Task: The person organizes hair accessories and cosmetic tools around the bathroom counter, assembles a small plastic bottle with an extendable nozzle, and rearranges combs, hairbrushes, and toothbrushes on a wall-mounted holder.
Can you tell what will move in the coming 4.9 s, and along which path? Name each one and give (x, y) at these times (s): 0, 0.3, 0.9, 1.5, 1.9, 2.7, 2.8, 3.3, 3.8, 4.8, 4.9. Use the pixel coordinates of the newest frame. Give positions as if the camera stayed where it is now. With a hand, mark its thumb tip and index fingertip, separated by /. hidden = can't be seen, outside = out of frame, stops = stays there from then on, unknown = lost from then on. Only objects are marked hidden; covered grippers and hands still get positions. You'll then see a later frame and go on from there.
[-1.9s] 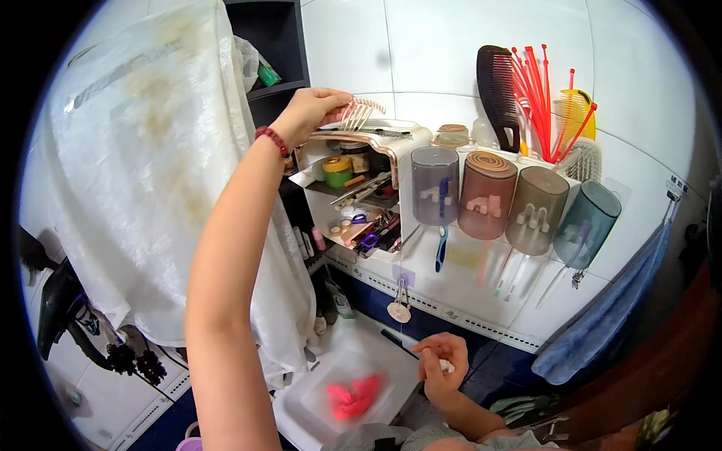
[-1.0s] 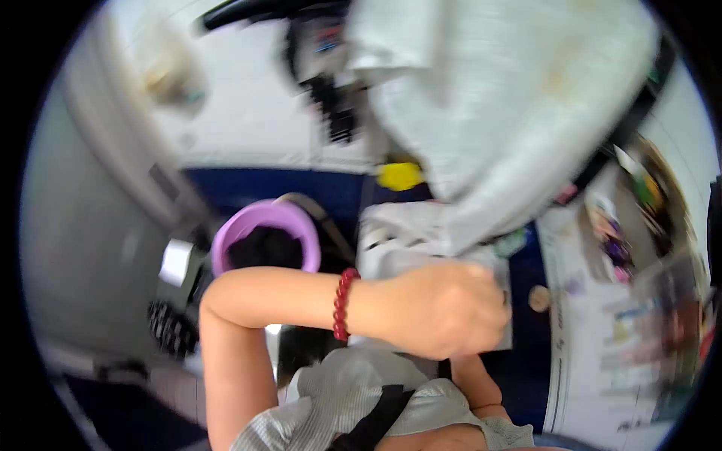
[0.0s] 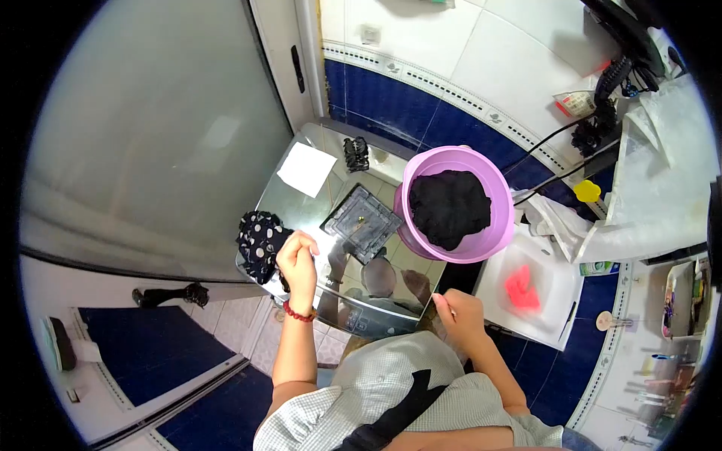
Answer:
black claw hair clip: (357, 153) (357, 152) (359, 176) (313, 305) (248, 331) (186, 303) (180, 298) (182, 291) (177, 294) (188, 294) (188, 294)
small crumpled white wad: (474, 307) (458, 312) (448, 290) (341, 307) (264, 333) hidden hidden hidden hidden (391, 327) (394, 328)
left hand: (306, 246)/(314, 253) (359, 158)/(343, 151) (364, 191)/(354, 161) (332, 330)/(308, 301) (248, 360)/(234, 334) (191, 333)/(196, 312) (182, 328)/(186, 304) (185, 314)/(185, 292) (186, 312)/(189, 288) (350, 267)/(341, 267) (351, 262)/(342, 266)
right hand: (435, 299)/(445, 308) (442, 295)/(452, 308) (429, 278)/(432, 276) (318, 323)/(310, 296) (258, 348)/(246, 318) (189, 325)/(202, 311) (185, 318)/(197, 302) (184, 309)/(195, 299) (177, 309)/(191, 296) (376, 323)/(383, 319) (379, 323)/(387, 319)

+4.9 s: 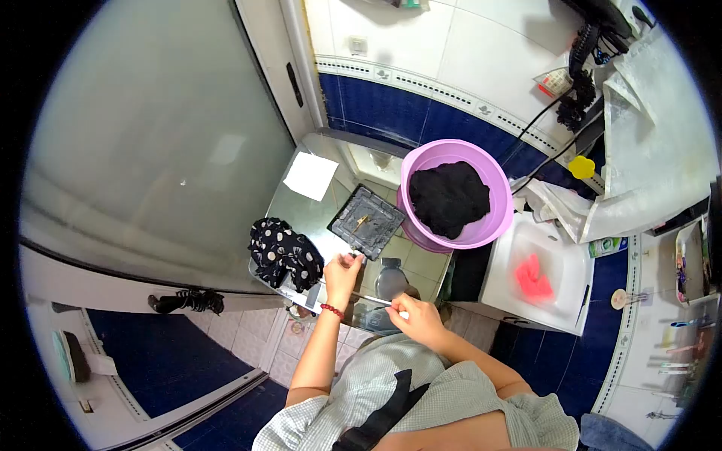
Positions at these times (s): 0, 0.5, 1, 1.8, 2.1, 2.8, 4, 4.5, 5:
black square tray: (367, 222) (367, 215) (371, 180) stops
white tissue sheet: (310, 176) (310, 176) (310, 176) (310, 176) (308, 174) (325, 227) (357, 253) (349, 253) (351, 222)
small crumpled white wad: (404, 315) (397, 305) (398, 290) (384, 288) (381, 295) (404, 271) (475, 267) (478, 275) (470, 279)
left hand: (359, 257)/(350, 262) (341, 235)/(337, 237) (339, 174)/(335, 174) (303, 176)/(300, 174) (309, 178)/(305, 176) (331, 221)/(328, 206) (369, 250)/(357, 227) (364, 263)/(358, 246) (368, 224)/(365, 218)
right hand: (389, 311)/(396, 307) (385, 303)/(391, 298) (386, 287)/(392, 284) (372, 286)/(378, 281) (368, 294)/(375, 289) (387, 266)/(391, 260) (456, 256)/(448, 257) (459, 266)/(453, 267) (451, 270)/(445, 270)

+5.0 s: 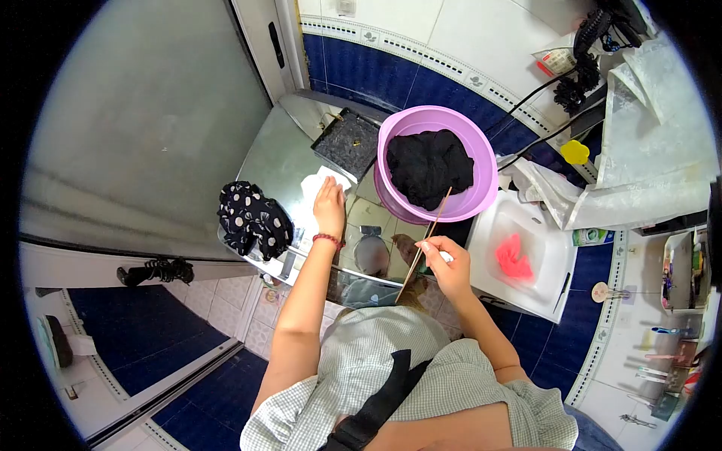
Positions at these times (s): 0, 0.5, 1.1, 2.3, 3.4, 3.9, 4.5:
black square tray: (347, 144) (347, 144) (348, 142) (344, 112) (332, 98) (343, 91) (342, 125)
thin wooden hair stick: (426, 241) (440, 232) (340, 165) (335, 131) (327, 115) (335, 105) (326, 143)
white tissue sheet: (323, 187) (356, 259) (351, 252) (327, 160) (344, 171) (324, 130) hidden
small crumpled white wad: (446, 256) (459, 247) hidden hidden hidden hidden hidden
left hand: (341, 190)/(337, 183) (366, 272)/(368, 263) (361, 263)/(361, 260) (357, 171)/(353, 156) (360, 171)/(361, 162) (355, 138)/(349, 128) (341, 207)/(338, 197)
right hand: (425, 245)/(419, 245) (440, 237)/(434, 239) (352, 182)/(354, 181) (347, 154)/(358, 151) (335, 137)/(347, 135) (343, 130)/(354, 127) (340, 155)/(341, 156)

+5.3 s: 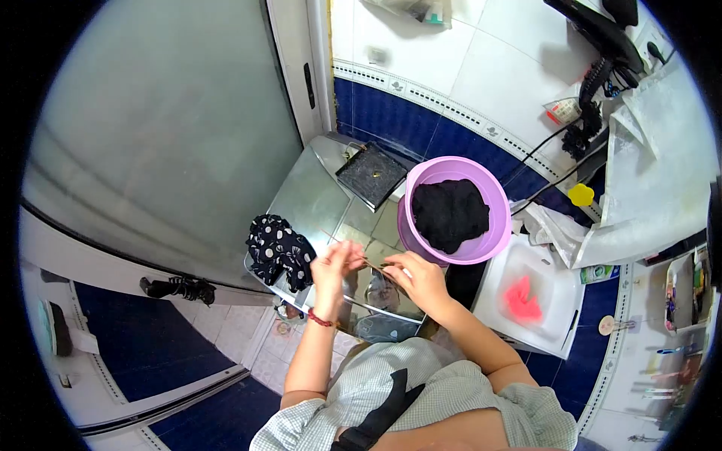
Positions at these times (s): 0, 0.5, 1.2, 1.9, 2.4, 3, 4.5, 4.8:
thin wooden hair stick: (375, 268) (385, 198) (328, 159) (321, 184) (321, 184) (321, 184) (321, 184) hidden
left hand: (345, 244)/(351, 242) (386, 220)/(384, 221) (325, 159)/(321, 156) (431, 309)/(438, 292) (421, 330)/(425, 337) (357, 383)/(377, 384) (480, 353)/(488, 333) (522, 337)/(531, 347)
right hand: (389, 270)/(391, 261) (434, 308)/(436, 304) (444, 314)/(447, 314) (439, 277)/(401, 281) (446, 338)/(421, 352) (444, 347)/(433, 358) (504, 351)/(516, 335) (491, 378)/(508, 353)

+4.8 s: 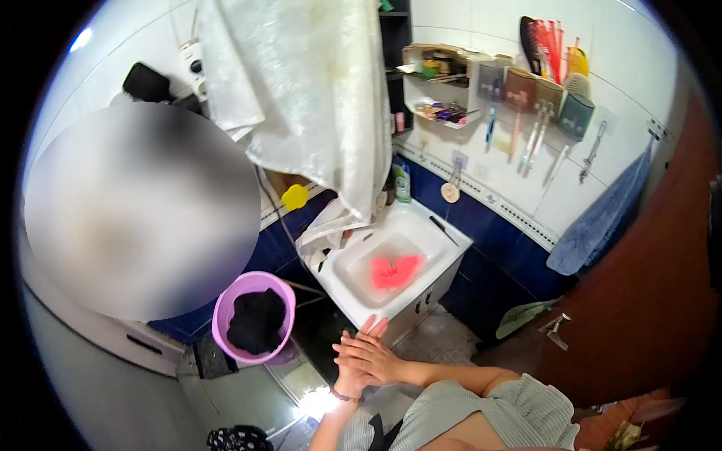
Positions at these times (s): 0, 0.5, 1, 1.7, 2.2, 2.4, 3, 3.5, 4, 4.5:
white hairbrush: (576, 87) (576, 87) (576, 87) (576, 87) (577, 83) (576, 86) (570, 80) (549, 63) stops
small translucent funnel: hidden hidden hidden (522, 62) (522, 62) (522, 62) (522, 62) (522, 62) (519, 61) (496, 7)
left hand: (344, 333)/(369, 321) (397, 323)/(397, 305) (395, 306)/(388, 291) (420, 299)/(428, 302) (458, 232)/(464, 235) (466, 228)/(472, 232) (454, 232)/(460, 236) (435, 233)/(442, 238) (432, 235)/(439, 240) (432, 239)/(439, 242)
right hand: (356, 380)/(338, 357) (395, 303)/(376, 306) (379, 297)/(364, 300) (563, 179)/(553, 178) (585, 76)/(585, 70) (573, 78)/(576, 75) (562, 68)/(567, 69) (512, 32)/(513, 28) (525, 64)/(518, 55) (497, 11)/outside

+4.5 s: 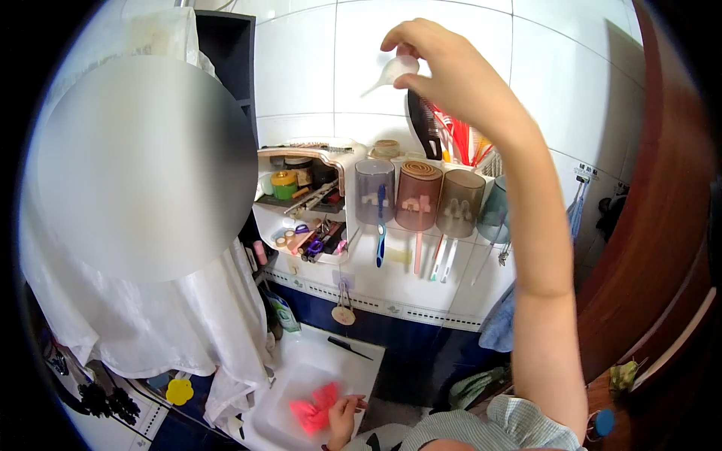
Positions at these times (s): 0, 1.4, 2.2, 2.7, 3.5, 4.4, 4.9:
small translucent funnel: (397, 71) (325, 393) (323, 402) (322, 401) (320, 402) (318, 427) outside
black wide-tooth comb: (422, 122) (426, 121) (410, 108) stops
small clear bottle with green tip: (386, 150) (386, 150) (386, 150) (384, 147) (383, 145) (352, 114) (326, 368)
left hand: (354, 399)/(362, 397) (328, 397)/(335, 397) (331, 407)/(330, 402) (331, 406)/(326, 398) (329, 407)/(324, 398) (331, 432)/(322, 423) outside/(350, 446)
right hand: (399, 80)/(392, 50) (417, 88)/(410, 86) (407, 74)/(399, 73) (378, 149)/(383, 139) (389, 144)/(380, 136) (375, 83)/(342, 73) (358, 360)/(293, 362)

